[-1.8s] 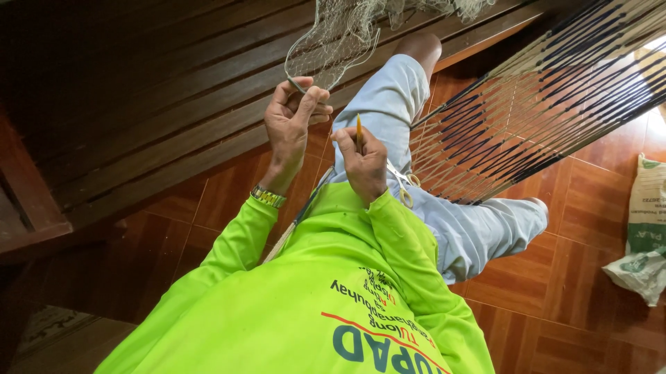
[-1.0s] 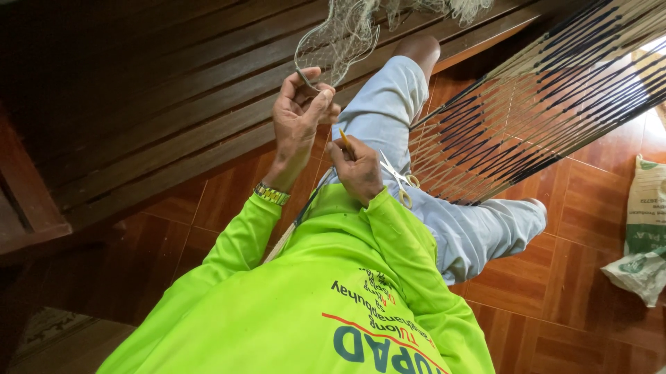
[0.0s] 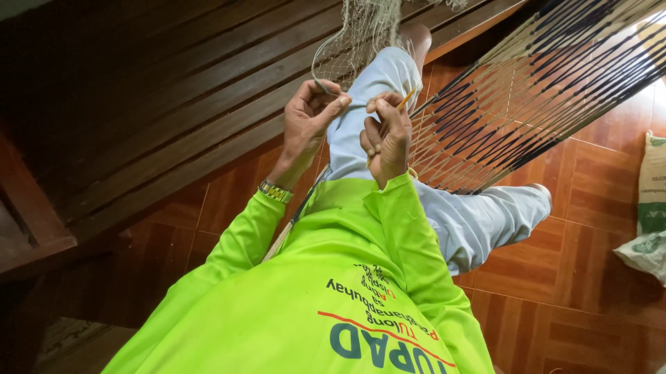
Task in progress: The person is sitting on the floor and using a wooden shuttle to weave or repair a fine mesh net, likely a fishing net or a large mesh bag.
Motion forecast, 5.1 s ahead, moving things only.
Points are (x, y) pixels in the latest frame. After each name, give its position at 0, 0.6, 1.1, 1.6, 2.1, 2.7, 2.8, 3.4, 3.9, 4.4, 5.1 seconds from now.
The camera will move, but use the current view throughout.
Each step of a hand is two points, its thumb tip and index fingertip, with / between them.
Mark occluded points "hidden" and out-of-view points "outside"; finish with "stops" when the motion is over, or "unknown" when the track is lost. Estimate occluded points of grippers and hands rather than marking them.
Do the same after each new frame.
yellow netting shuttle: (399, 107) (407, 113) (407, 118) (405, 112) (367, 105) (366, 107) (364, 104) (366, 102) (354, 106) (364, 169) (352, 140)
white fine mesh fishing net: (356, 37) (363, 34) (362, 36) (360, 36) (352, 34) (353, 36) (354, 39) (356, 42) (357, 49) (358, 51) (345, 45)
left hand: (350, 101)/(339, 88) (358, 93)/(346, 84) (357, 89)/(343, 81) (357, 89)/(343, 84) (354, 89)/(343, 85) (356, 89)/(343, 85) (357, 91)/(344, 85) (360, 92)/(346, 88) (360, 109)/(349, 102) (358, 100)/(347, 97) (335, 83)/(323, 83)
right hand: (380, 99)/(380, 97) (387, 103)/(388, 100) (383, 105)/(386, 100) (391, 106)/(394, 97) (370, 109)/(364, 104) (369, 113)/(366, 107) (369, 111)/(366, 104) (372, 110)/(379, 104) (364, 110)/(362, 102) (365, 161)/(363, 147) (362, 126)/(356, 123)

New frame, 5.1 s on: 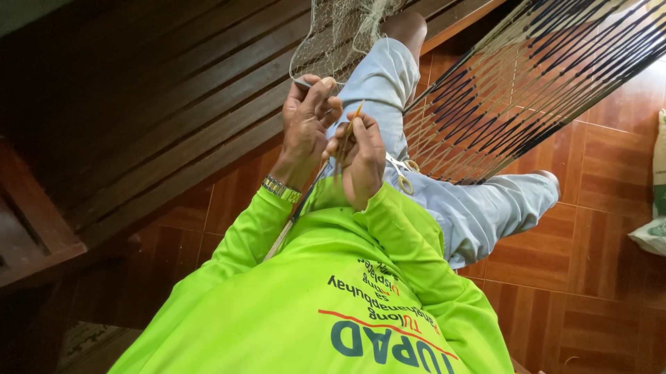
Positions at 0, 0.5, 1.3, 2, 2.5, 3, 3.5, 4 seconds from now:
yellow netting shuttle: (348, 135) (336, 115) (338, 126) (354, 127) (369, 134) (347, 147) (334, 152) (325, 162)
right hand: (357, 120)/(350, 118) (343, 114)/(339, 105) (343, 124)/(336, 116) (387, 159)/(382, 146) (369, 115)/(367, 110) (327, 134)/(321, 128) (321, 146)/(318, 142) (318, 162)/(322, 157)

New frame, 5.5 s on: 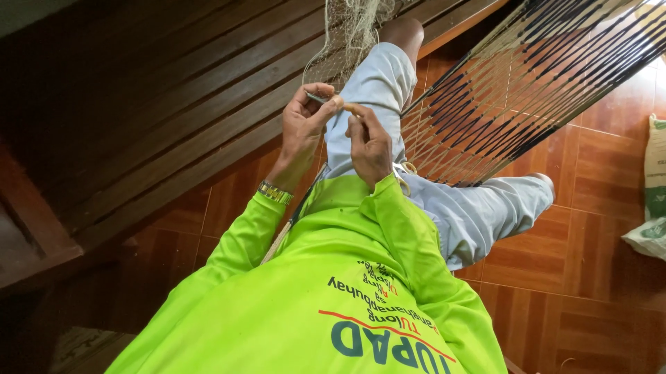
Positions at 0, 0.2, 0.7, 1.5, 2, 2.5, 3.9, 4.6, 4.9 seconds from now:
yellow netting shuttle: (352, 109) (350, 108) (352, 112) (370, 121) (359, 136) (349, 146) (392, 123) (391, 152) (345, 135)
white fine mesh fishing net: (344, 42) (345, 45) (348, 44) (368, 38) (356, 41) (332, 42) (334, 45) (325, 45) (323, 41)
left hand: (340, 100)/(331, 89) (341, 103)/(333, 91) (344, 106)/(337, 95) (365, 120)/(358, 107) (357, 109)/(349, 102) (320, 88)/(313, 88) (331, 95)/(323, 93) (325, 88)/(317, 87) (322, 86)/(315, 85)
right hand: (353, 120)/(344, 107) (352, 116)/(344, 105) (357, 118)/(349, 110) (366, 130)/(401, 101) (352, 150)/(366, 147) (361, 125)/(352, 121) (407, 126)/(402, 107) (411, 140)/(402, 125) (347, 129)/(332, 119)

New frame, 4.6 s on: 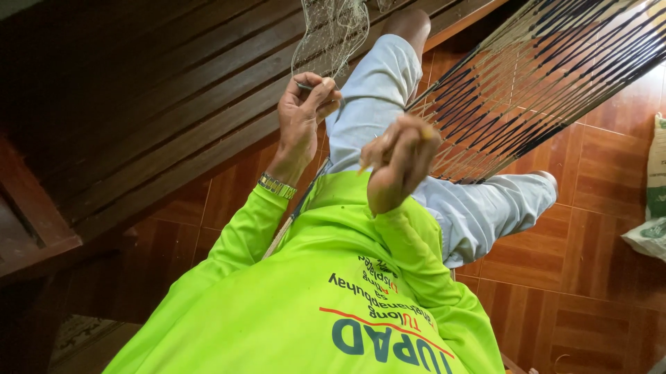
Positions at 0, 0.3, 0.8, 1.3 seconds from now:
yellow netting shuttle: (395, 149) (348, 130) (328, 155) (345, 153)
left hand: (329, 81)/(320, 80) (326, 79)/(319, 77) (319, 72)/(300, 56) (334, 84)/(315, 67)
right hand: (417, 137)/(408, 121) (351, 124)/(335, 114) (324, 156)/(316, 147) (336, 150)/(327, 146)

